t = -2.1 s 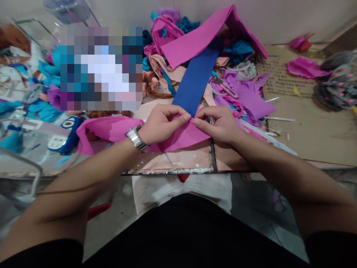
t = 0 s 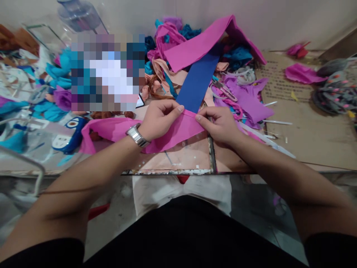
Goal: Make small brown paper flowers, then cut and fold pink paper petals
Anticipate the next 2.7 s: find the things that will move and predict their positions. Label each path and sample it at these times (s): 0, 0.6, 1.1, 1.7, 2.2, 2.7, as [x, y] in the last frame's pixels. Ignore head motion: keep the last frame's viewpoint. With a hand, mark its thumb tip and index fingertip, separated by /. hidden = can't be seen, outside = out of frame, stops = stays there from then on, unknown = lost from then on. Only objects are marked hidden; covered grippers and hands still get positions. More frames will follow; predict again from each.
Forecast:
left hand: [190, 107]/[180, 116] [193, 118]/[188, 122] [191, 116]/[187, 121] [192, 116]/[188, 121] stops
right hand: [193, 117]/[197, 123] [190, 125]/[193, 125] [191, 123]/[193, 122] [193, 121]/[193, 121] stops

